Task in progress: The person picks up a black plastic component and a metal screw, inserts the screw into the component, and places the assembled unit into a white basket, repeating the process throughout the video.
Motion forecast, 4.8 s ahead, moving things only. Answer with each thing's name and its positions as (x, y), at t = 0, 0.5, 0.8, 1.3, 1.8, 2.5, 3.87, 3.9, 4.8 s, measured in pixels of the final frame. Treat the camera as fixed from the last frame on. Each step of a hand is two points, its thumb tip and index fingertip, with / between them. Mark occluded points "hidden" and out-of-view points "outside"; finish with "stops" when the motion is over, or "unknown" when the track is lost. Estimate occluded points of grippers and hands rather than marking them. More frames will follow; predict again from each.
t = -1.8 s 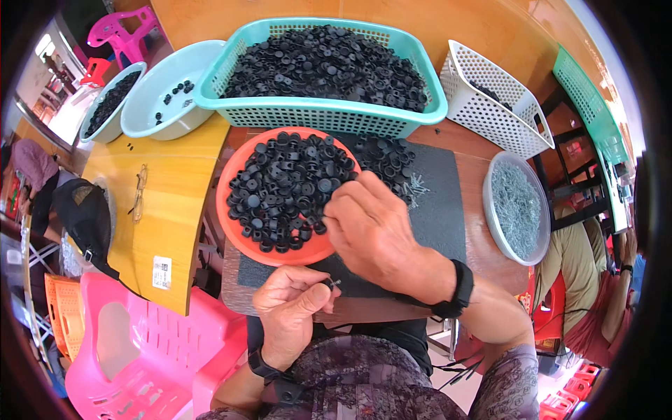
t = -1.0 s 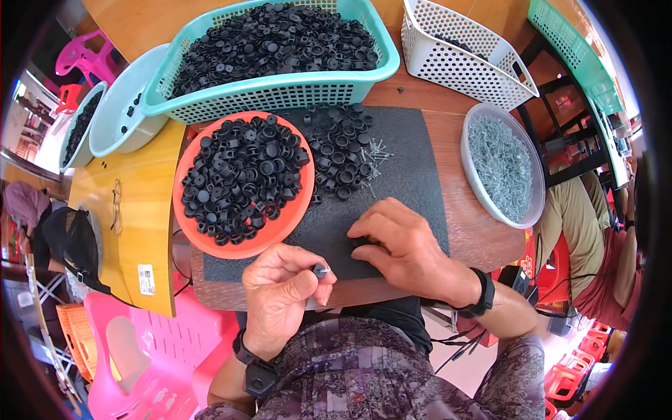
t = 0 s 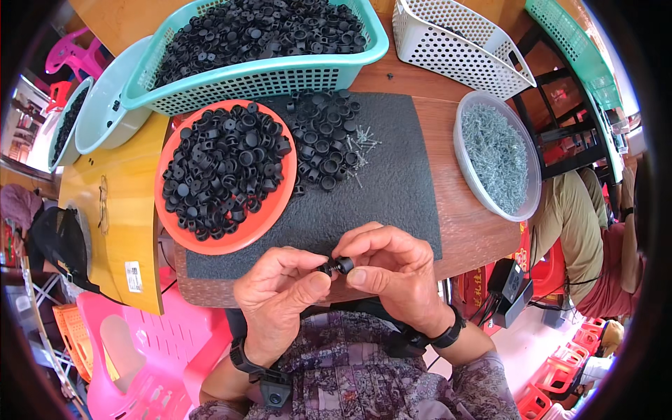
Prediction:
left hand: (325, 280)/(317, 260) (330, 281)/(321, 260) (338, 284)/(324, 264) (336, 280)/(328, 265) (336, 280)/(326, 266) (338, 282)/(326, 268) (342, 288)/(324, 268) (342, 288)/(325, 267) (350, 290)/(338, 258)

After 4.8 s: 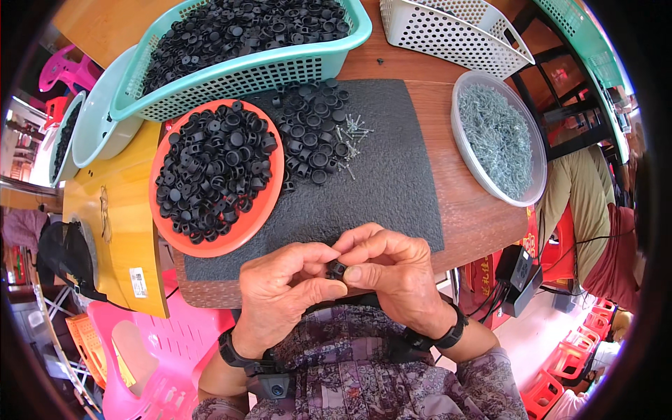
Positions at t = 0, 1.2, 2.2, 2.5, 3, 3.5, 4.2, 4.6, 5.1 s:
black plastic round cap: (336, 270) (333, 272) (331, 281) (336, 282) (340, 275) (339, 263) (345, 258) (344, 253) (349, 257)
left hand: (345, 287)/(331, 254) (340, 285)/(328, 257) (344, 296)/(326, 269) (350, 298)/(329, 272) (348, 288)/(330, 269) (329, 250)/(339, 254) (327, 242)/(334, 243) (329, 235)/(335, 234) (336, 240)/(340, 234)
right hand: (348, 275)/(348, 259) (345, 273)/(343, 261) (346, 287)/(342, 274) (346, 285)/(345, 276) (358, 291)/(350, 267) (343, 286)/(349, 252) (358, 254)/(345, 246) (357, 242)/(343, 244) (355, 242)/(344, 245)

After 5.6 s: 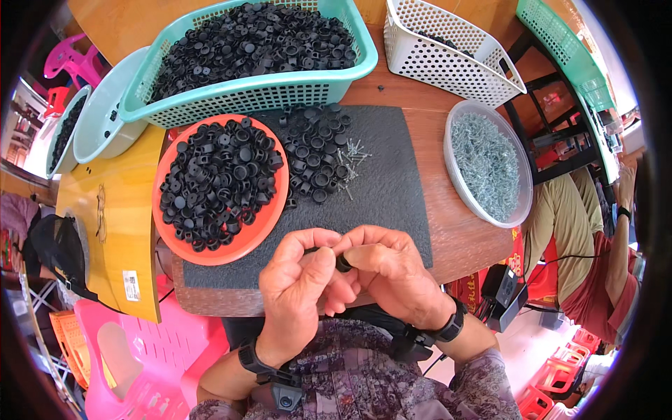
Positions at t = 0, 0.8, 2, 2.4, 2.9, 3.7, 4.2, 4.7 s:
black plastic round cap: (342, 262) (332, 261) (334, 235) (468, 47) hidden hidden hidden hidden
metal screw: hidden hidden hidden hidden hidden (347, 195) (347, 195) (364, 198)
left hand: (329, 249)/(332, 243) (319, 264)/(324, 247) (308, 256)/(304, 240) (225, 248)/(218, 236) (234, 228)/(226, 214) (227, 215)/(225, 192) (220, 206)/(219, 199) (222, 210)/(219, 213)
right hand: (350, 251)/(336, 252) (348, 246)/(333, 259) (352, 220)/(341, 220) (477, 46)/(473, 41) (409, 134)/(403, 131) (368, 206)/(360, 203) (364, 211)/(358, 207) (371, 202)/(369, 196)

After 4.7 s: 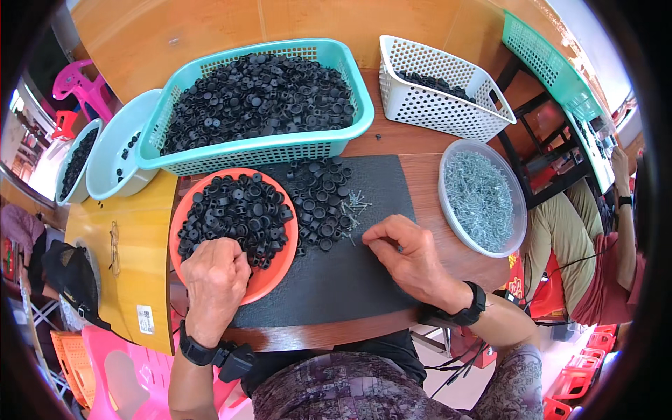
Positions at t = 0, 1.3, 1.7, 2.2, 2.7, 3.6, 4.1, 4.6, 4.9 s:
black plastic round cap: hidden hidden hidden (318, 295) (321, 295) (352, 287) stops
left hand: (238, 256)/(236, 259) (246, 255)/(252, 249) (286, 292)/(288, 289) (306, 302)/(315, 279) (320, 299)/(319, 289) (351, 308)/(340, 293) (349, 299)/(336, 286) (347, 293)/(346, 277) (352, 296)/(347, 291)
right hand: (373, 246)/(371, 241) (374, 260)/(373, 251) (376, 270)/(364, 260) (375, 273)/(369, 264) (361, 287)/(354, 276) (359, 294)/(348, 295) (363, 291)/(354, 289) (372, 278)/(366, 278) (363, 289)/(363, 282)

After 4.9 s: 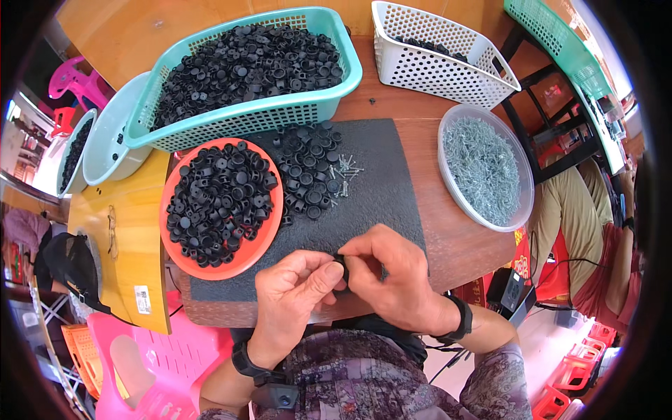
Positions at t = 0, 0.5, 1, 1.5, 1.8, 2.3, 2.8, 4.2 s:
metal screw: hidden (334, 275) (333, 283) hidden hidden hidden (306, 276) (313, 267)
small black plastic insert: (323, 273) (320, 279) (326, 286) (326, 284) (321, 282) (311, 280) (300, 279) (308, 271)
black plastic round cap: (339, 258) (339, 258) (339, 258) (339, 258) (339, 258) (339, 258) (339, 258) (326, 273)
left hand: (338, 269)/(335, 264) (318, 283)/(324, 271) (325, 293)/(327, 273) (327, 293)/(329, 276) (327, 291)/(327, 277) (311, 282)/(315, 266) (286, 275)/(293, 271) (296, 274)/(301, 264)
right hand: (351, 261)/(350, 253) (346, 271)/(343, 257) (339, 276)/(337, 267) (340, 281)/(342, 276) (331, 281)/(336, 273) (318, 278)/(325, 269) (358, 261)/(353, 239) (329, 287)/(328, 260)

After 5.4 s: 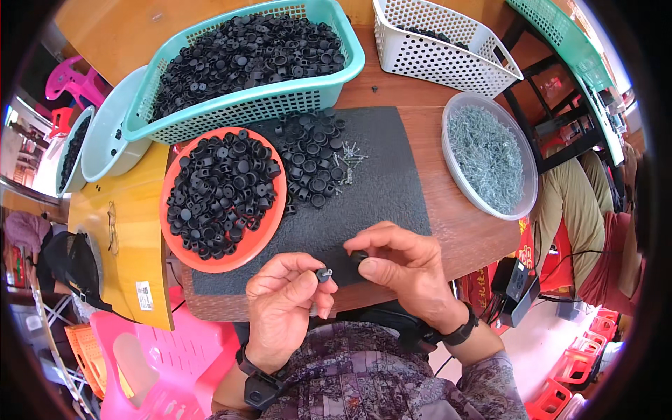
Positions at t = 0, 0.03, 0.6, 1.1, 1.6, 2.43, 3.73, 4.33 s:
black plastic round cap: (358, 257) (356, 257) (342, 265) (341, 266) (336, 268) (351, 263) (342, 274) (341, 277)
left hand: (304, 273)/(316, 266) (305, 273)/(316, 266) (314, 268)/(320, 264) (317, 270)/(323, 262) (320, 275)/(323, 261) (326, 274)/(320, 263) (337, 285)/(327, 270) (331, 290)/(322, 268)
right hand: (360, 268)/(353, 246) (359, 268)/(351, 246) (342, 282)/(342, 251) (343, 279)/(341, 254) (336, 279)/(337, 256) (361, 269)/(349, 247) (351, 281)/(351, 259) (348, 286)/(350, 271)

